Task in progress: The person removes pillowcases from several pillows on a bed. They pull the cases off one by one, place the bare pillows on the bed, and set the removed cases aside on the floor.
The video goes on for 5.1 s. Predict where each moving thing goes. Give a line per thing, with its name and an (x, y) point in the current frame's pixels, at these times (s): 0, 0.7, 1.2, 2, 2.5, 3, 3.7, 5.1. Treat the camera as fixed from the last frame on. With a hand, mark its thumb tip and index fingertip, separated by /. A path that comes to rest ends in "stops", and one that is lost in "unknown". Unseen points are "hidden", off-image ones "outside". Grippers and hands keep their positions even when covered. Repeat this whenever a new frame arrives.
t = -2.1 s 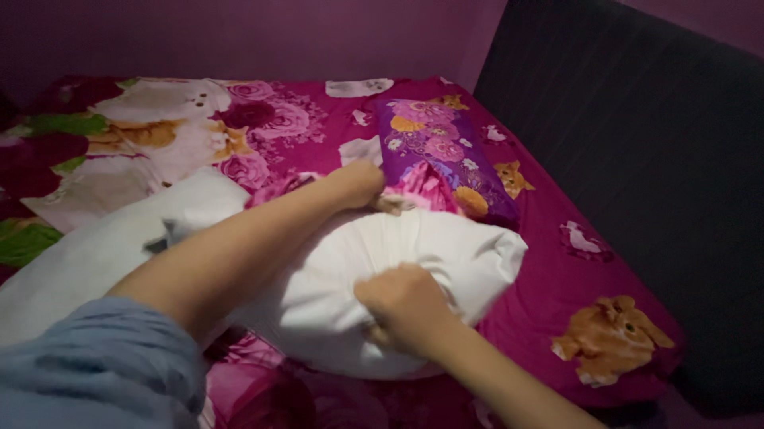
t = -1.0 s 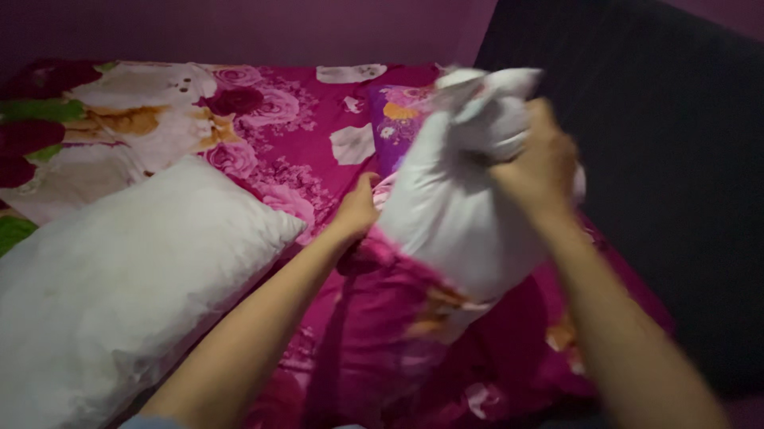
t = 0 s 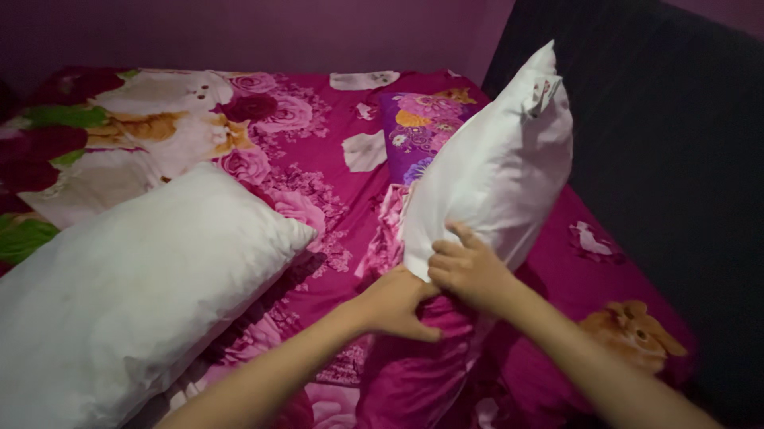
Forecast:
white pillow with tag: (483, 203) (482, 290) (482, 260) (477, 281) (536, 259) (547, 297) (400, 303) (375, 317)
pink cat-print pillowcase: (418, 352) (427, 359) (411, 371) (412, 368) (385, 296) (227, 358) (284, 311) outside
left hand: (437, 335)/(423, 305) (433, 348)/(408, 347) (448, 301)/(422, 297) (423, 355)/(434, 346) (331, 336)/(329, 316) (154, 282)/(145, 282) (319, 260)/(315, 240) outside
right hand: (437, 279)/(439, 274) (519, 231)/(516, 227) (459, 306)/(437, 279) (491, 214)/(491, 223) (632, 199)/(613, 207) (619, 242)/(605, 247) (461, 233)/(460, 236) (261, 286)/(286, 294)

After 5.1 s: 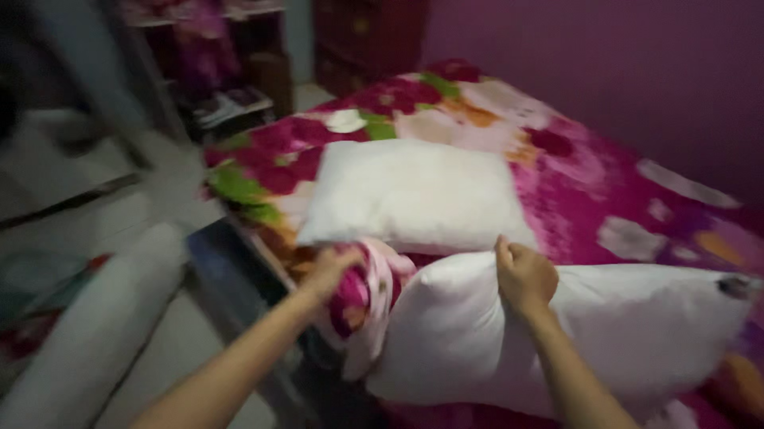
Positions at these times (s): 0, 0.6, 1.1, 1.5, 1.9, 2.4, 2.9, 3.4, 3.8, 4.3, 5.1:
white pillow with tag: (549, 340) (459, 245) stops
pink cat-print pillowcase: (364, 298) (228, 267) (134, 296) outside outside outside hidden hidden hidden hidden hidden
purple floral pillowcase: (710, 244) (710, 244) (710, 244) (710, 244) (710, 244) (710, 244) (710, 244) (710, 244) (710, 244) (710, 244) outside
left hand: (362, 260)/(364, 265) (169, 211)/(178, 206) (9, 208)/(26, 209) outside outside (97, 131)/(102, 120) (332, 202)/(349, 183) (495, 251)/(543, 272) (615, 276)/(621, 286) (701, 294)/(688, 273) (671, 335)/(666, 307)
right hand: (501, 240)/(504, 262) (240, 198)/(246, 180) (86, 250)/(76, 245) outside outside (133, 141)/(142, 131) (388, 258)/(417, 249) outside/(646, 386) outside/(739, 385) (732, 382)/(730, 379) (743, 389)/outside

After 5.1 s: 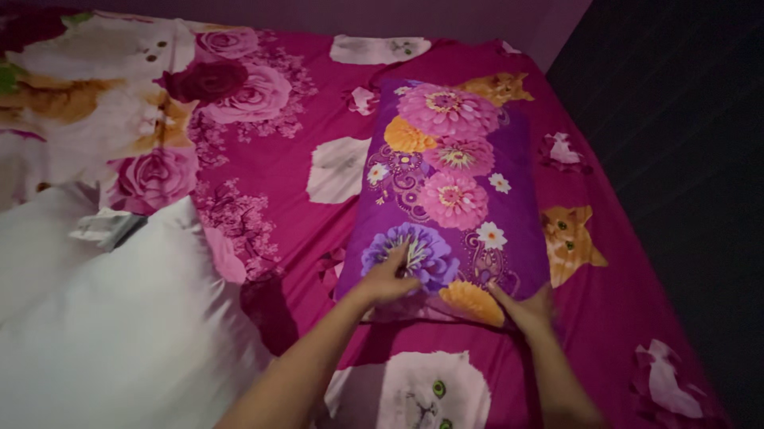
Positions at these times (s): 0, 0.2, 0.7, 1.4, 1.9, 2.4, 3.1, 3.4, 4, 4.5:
purple floral pillowcase: (451, 200) (448, 203) (439, 227) outside (295, 415) outside outside outside outside outside
left hand: (415, 285)/(404, 243) (418, 304)/(401, 260) (440, 406)/(462, 311) unknown
right hand: (493, 290)/(539, 272) (510, 302)/(522, 311) (492, 318)/(497, 339) unknown

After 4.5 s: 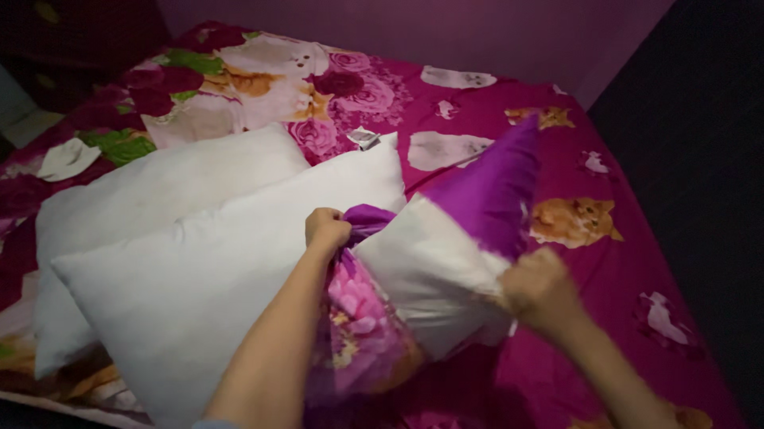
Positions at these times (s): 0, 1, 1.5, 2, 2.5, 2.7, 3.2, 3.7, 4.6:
purple floral pillowcase: (412, 280) (428, 249) (443, 244) (381, 259) (482, 252) (463, 231) (457, 219) (487, 225) (501, 257)
cream pillow: (436, 274) (369, 249) (379, 256) (478, 228) (405, 283) (378, 297) (383, 347) (390, 363) (383, 378)
left hand: (344, 224)/(346, 219) (379, 355)/(387, 319) (362, 419)/(372, 393) (371, 387)/(374, 377) (354, 178)/(360, 176) (387, 206)/(383, 204) (406, 289)/(405, 279) (391, 343)/(399, 336) (472, 347)/(450, 291)
right hand: (492, 276)/(512, 286) (371, 281)/(377, 238) (350, 301)/(345, 295) (535, 179)/(530, 166) (442, 257)/(435, 247) (371, 334)/(370, 323) (435, 276)/(438, 217) (510, 249)/(510, 240) (482, 330)/(469, 305)

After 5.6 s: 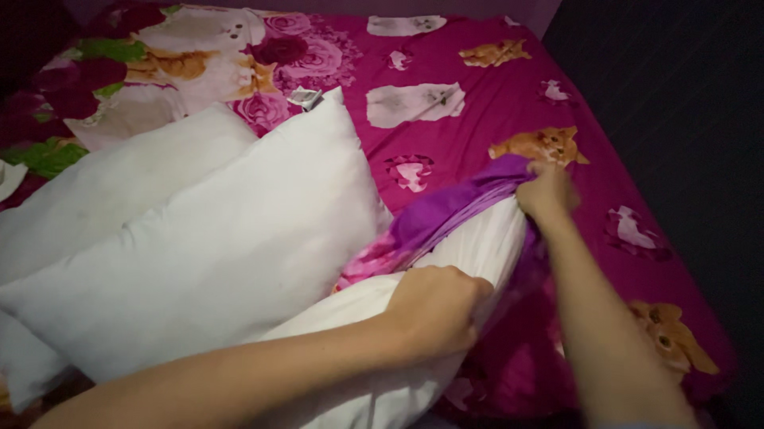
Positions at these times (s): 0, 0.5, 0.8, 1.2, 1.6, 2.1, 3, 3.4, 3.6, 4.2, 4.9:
purple floral pillowcase: (460, 209) (526, 313) (536, 338) (538, 351) (517, 372) (515, 214) (417, 178) (241, 252) (79, 379) outside outside
cream pillow: (388, 328) (384, 279) (403, 301) (435, 295) (272, 197) (370, 250) (403, 204) stops
left hand: (461, 322)/(465, 309) (348, 232)/(357, 210) (516, 237)/(517, 128) (549, 240)/(560, 189) (310, 45)/outside (408, 191)/(412, 127) (399, 235)/(383, 168) (159, 267)/(171, 228) outside unknown
right hand: (531, 187)/(531, 168) (561, 228)/(549, 219) (545, 230)/(552, 219) (571, 251)/(580, 237) (626, 331)/(627, 330) (553, 162)/(566, 121) (454, 130)/(416, 131) (258, 199)/(232, 196) (32, 348)/(3, 346) outside unknown

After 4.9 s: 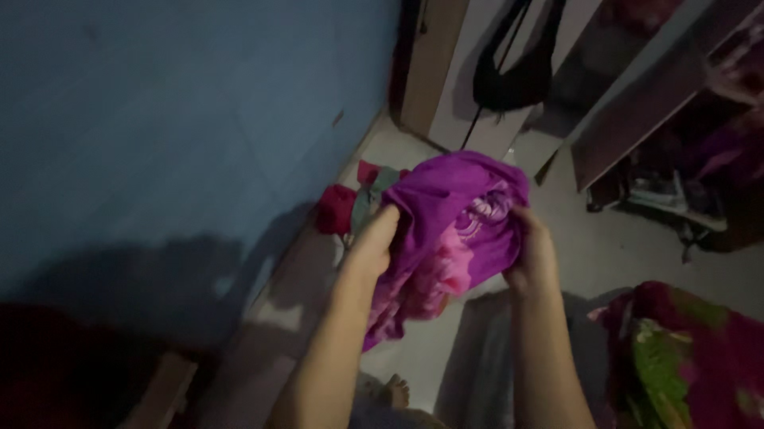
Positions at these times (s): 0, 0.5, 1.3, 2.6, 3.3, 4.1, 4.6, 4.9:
purple floral pillowcase: (448, 232) (442, 176) (416, 152) hidden hidden hidden hidden hidden
left hand: (400, 200)/(406, 193) (403, 155)/(410, 141) (436, 119)/(437, 106) outside outside outside outside outside
right hand: (514, 204)/(503, 200) (485, 152)/(492, 138) (476, 122)/(479, 125) outside unknown

